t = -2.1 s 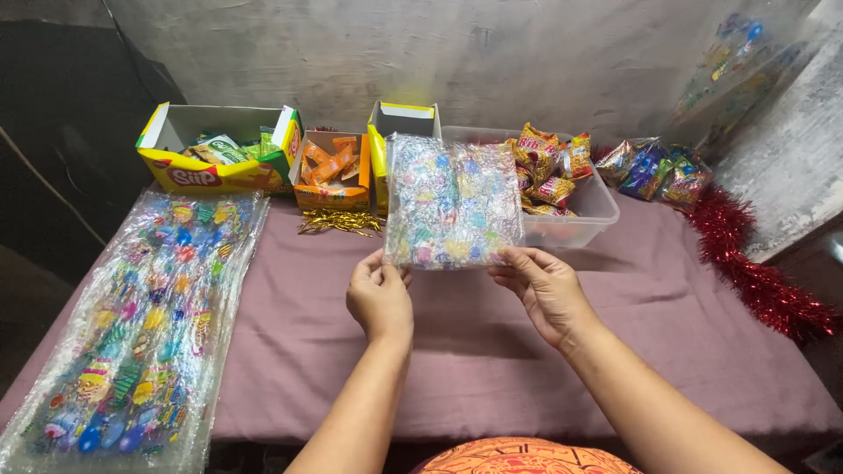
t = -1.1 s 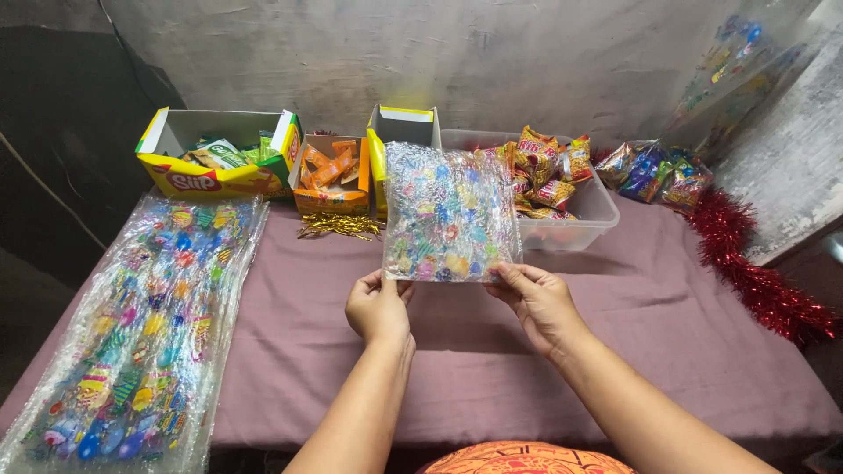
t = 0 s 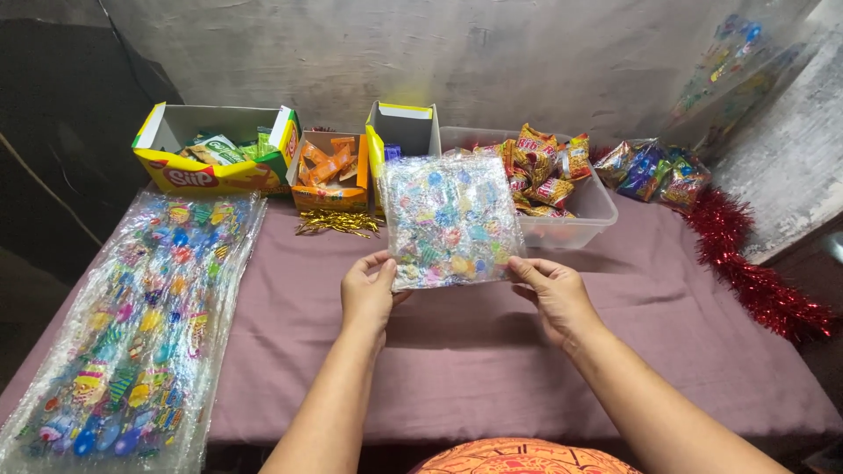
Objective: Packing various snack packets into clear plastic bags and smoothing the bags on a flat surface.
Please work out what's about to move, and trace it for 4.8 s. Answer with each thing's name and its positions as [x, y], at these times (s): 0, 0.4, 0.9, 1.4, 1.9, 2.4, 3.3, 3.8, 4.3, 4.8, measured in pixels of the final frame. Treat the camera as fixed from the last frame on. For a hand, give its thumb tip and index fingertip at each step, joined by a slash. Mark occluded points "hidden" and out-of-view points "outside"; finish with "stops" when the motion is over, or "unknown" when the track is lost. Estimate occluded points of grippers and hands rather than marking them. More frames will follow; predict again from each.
clear plastic bag with balloon print: [450, 221] [447, 217] [451, 214] [447, 232] [458, 289] [458, 317] [449, 312] [457, 310] [468, 314] [445, 316]
left hand: [391, 263]/[385, 255] [384, 257]/[374, 242] [400, 266]/[373, 244] [392, 257]/[391, 255] [379, 241]/[367, 246] [392, 273]/[381, 279] [428, 307]/[418, 277] [407, 302]/[395, 293] [431, 262]/[425, 252] [421, 256]/[417, 243]
right hand: [511, 259]/[510, 266] [514, 263]/[510, 259] [516, 261]/[513, 256] [498, 290]/[509, 268] [526, 293]/[526, 276] [513, 297]/[517, 288] [437, 313]/[478, 266] [478, 291]/[484, 263] [480, 229]/[479, 228] [494, 259]/[488, 238]

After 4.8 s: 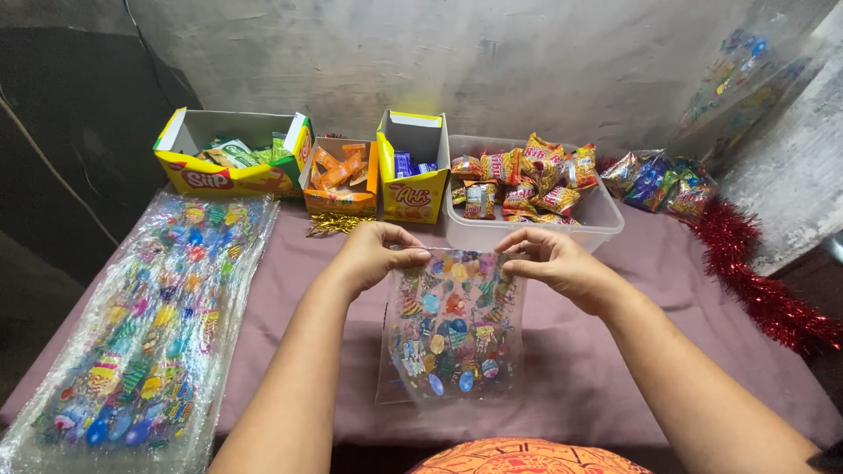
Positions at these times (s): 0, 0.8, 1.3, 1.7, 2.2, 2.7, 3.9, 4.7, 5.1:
clear plastic bag with balloon print: [454, 323] [456, 332] [454, 307] [458, 306] [464, 310] [463, 310] [454, 296] [446, 269] [442, 270]
left hand: [431, 263]/[427, 251] [434, 265]/[428, 251] [417, 236]/[415, 227] [417, 232]/[418, 229] [425, 237]/[426, 229] [433, 238]/[432, 231] [439, 233]/[436, 227] [432, 211]/[434, 205] [429, 213]/[434, 206]
right hand: [504, 267]/[498, 247] [489, 287]/[496, 284] [512, 249]/[521, 268] [513, 249]/[523, 270] [514, 247]/[517, 261] [502, 249]/[500, 258] [508, 232]/[511, 246] [505, 224]/[507, 223] [513, 233]/[512, 233]

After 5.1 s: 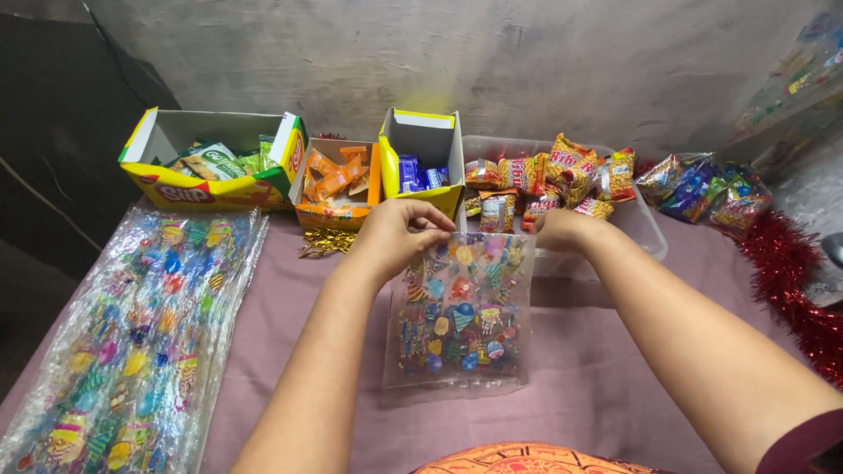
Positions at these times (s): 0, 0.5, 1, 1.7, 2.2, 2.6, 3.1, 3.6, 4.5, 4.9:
clear plastic bag with balloon print: [461, 309] [468, 325] [481, 346] [490, 345] [490, 348] [488, 351] [488, 345] [483, 291] [484, 291] [497, 304]
red and gold snack packet: hidden [559, 193] [550, 210] [560, 209] [538, 279] [523, 340] [520, 346] [503, 315] [508, 341] [533, 358]
left hand: [445, 241]/[452, 232] [447, 250]/[457, 245] [455, 266]/[474, 264] [459, 277]/[479, 277] [471, 283]/[484, 280] [474, 285]/[491, 286] [477, 285]/[494, 280] [459, 309]/[445, 291] [503, 322]/[481, 309] [511, 346]/[492, 309]
right hand: [537, 249]/[534, 246] [571, 201]/[580, 168] [572, 231]/[574, 187] [584, 233]/[584, 184] [571, 281]/[534, 263] [545, 327]/[536, 308] [540, 306]/[542, 309] [544, 279]/[543, 265] [524, 330]/[516, 288] [527, 332]/[513, 296]

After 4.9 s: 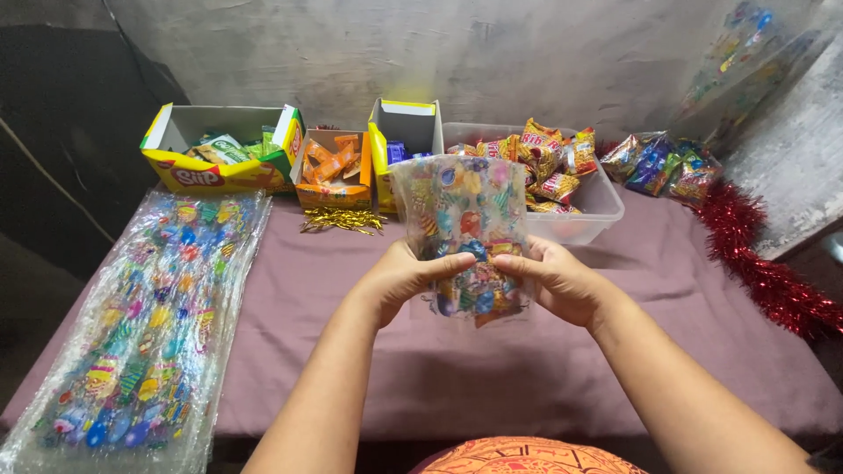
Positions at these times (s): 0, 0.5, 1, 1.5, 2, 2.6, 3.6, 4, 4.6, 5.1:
clear plastic bag with balloon print: [465, 240] [456, 256] [459, 261] [446, 261] [444, 260] [438, 255] [436, 249] [439, 249] [438, 255] [440, 259]
red and gold snack packet: [497, 283] [479, 294] [495, 298] [470, 287] [471, 288] [472, 268] [466, 260] [467, 265] [468, 274] [469, 283]
blue snack packet: hidden hidden hidden hidden hidden hidden hidden [420, 120] [433, 187] [423, 273]
left hand: [475, 267]/[463, 247] [449, 277]/[443, 264] [413, 219]/[399, 203] [407, 207]/[400, 198] [390, 199]/[385, 199] [386, 143]/[388, 159] [450, 173]/[425, 172] [408, 136]/[410, 119] [420, 174]/[431, 144] [440, 207]/[423, 173]
right hand: [490, 259]/[481, 237] [481, 270]/[474, 251] [493, 284]/[491, 260] [492, 238]/[492, 215] [502, 217]/[505, 230] [475, 215]/[467, 217] [474, 209]/[469, 215] [480, 217]/[476, 219] [478, 233]/[476, 226] [478, 242]/[479, 240]

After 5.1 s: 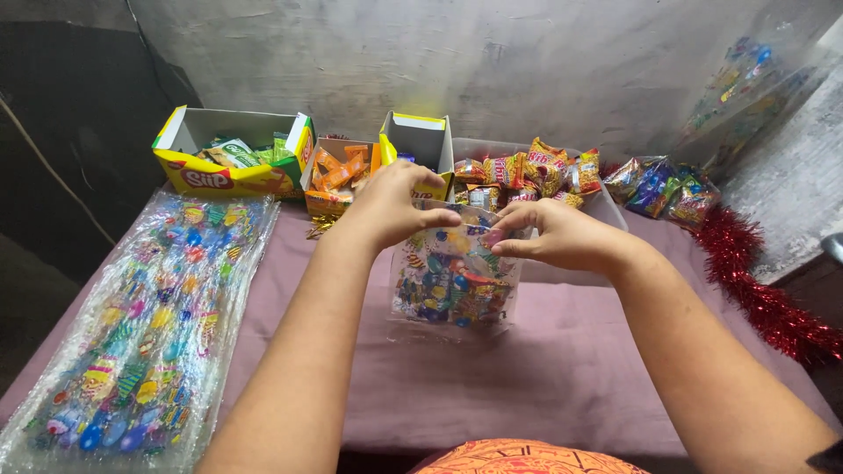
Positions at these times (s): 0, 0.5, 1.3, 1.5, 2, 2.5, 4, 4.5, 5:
clear plastic bag with balloon print: [456, 271] [452, 278] [415, 262] [408, 258] [405, 235] [403, 235] [415, 259] [401, 253] [357, 246]
red and gold snack packet: [485, 296] [481, 299] [441, 288] [434, 276] [430, 252] [428, 251] [442, 283] [431, 276] [385, 253]
blue snack packet: [439, 284] [434, 292] [395, 285] [390, 273] [392, 249] [391, 248] [397, 273] [384, 274] [343, 257]
orange snack packet: hidden hidden hidden hidden hidden hidden [371, 280] [362, 288] [321, 277]
left hand: [458, 219]/[441, 185] [416, 231]/[412, 221] [364, 211]/[364, 193] [361, 196]/[360, 194] [370, 180]/[363, 169] [370, 166]/[361, 163] [404, 210]/[377, 185] [353, 221]/[352, 205] [279, 178]/[281, 199]
right hand: [495, 255]/[495, 254] [501, 254]/[496, 254] [460, 227]/[455, 234] [451, 225]/[446, 229] [446, 206]/[436, 207] [446, 202]/[435, 205] [458, 240]/[443, 239] [446, 219]/[436, 226] [396, 200]/[388, 212]

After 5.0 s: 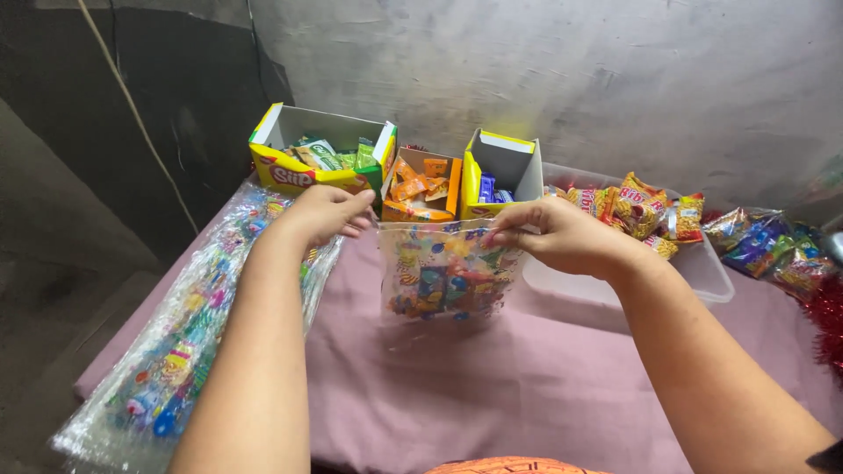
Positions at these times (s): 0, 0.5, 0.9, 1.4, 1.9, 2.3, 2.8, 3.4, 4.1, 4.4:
clear plastic bag with balloon print: [448, 276] [443, 257] [444, 254] [470, 268] [525, 325] [531, 330] [531, 339] [532, 336] [549, 323] [523, 297]
red and gold snack packet: [477, 290] [469, 270] [469, 267] [497, 289] [550, 353] [559, 364] [561, 370] [562, 368] [580, 369] [553, 341]
blue snack packet: [432, 286] [430, 268] [430, 263] [451, 279] [506, 333] [510, 345] [512, 352] hidden hidden hidden
orange snack packet: [407, 303] [409, 282] [409, 276] [430, 293] [476, 347] [481, 356] hidden hidden hidden hidden
green snack packet: [365, 153] [365, 153] [372, 150] [407, 129] [524, 220] [537, 204] [500, 305] [500, 348] [520, 346] [495, 323]
left hand: [373, 188]/[367, 207] [356, 154]/[356, 158] [370, 152]/[375, 156] [402, 142]/[376, 122] [509, 228]/[508, 205] [512, 218]/[524, 186] [517, 259]/[494, 269] [465, 265]/[430, 255] [502, 340]/[508, 311] [491, 288]/[488, 290]
right hand: [498, 237]/[486, 247] [493, 224]/[484, 235] [491, 221]/[480, 231] [519, 240]/[509, 250] [577, 298]/[563, 287] [567, 320]/[551, 310] [572, 324]/[553, 315] [575, 320]/[556, 298] [597, 296]/[589, 289] [605, 299]/[631, 210]

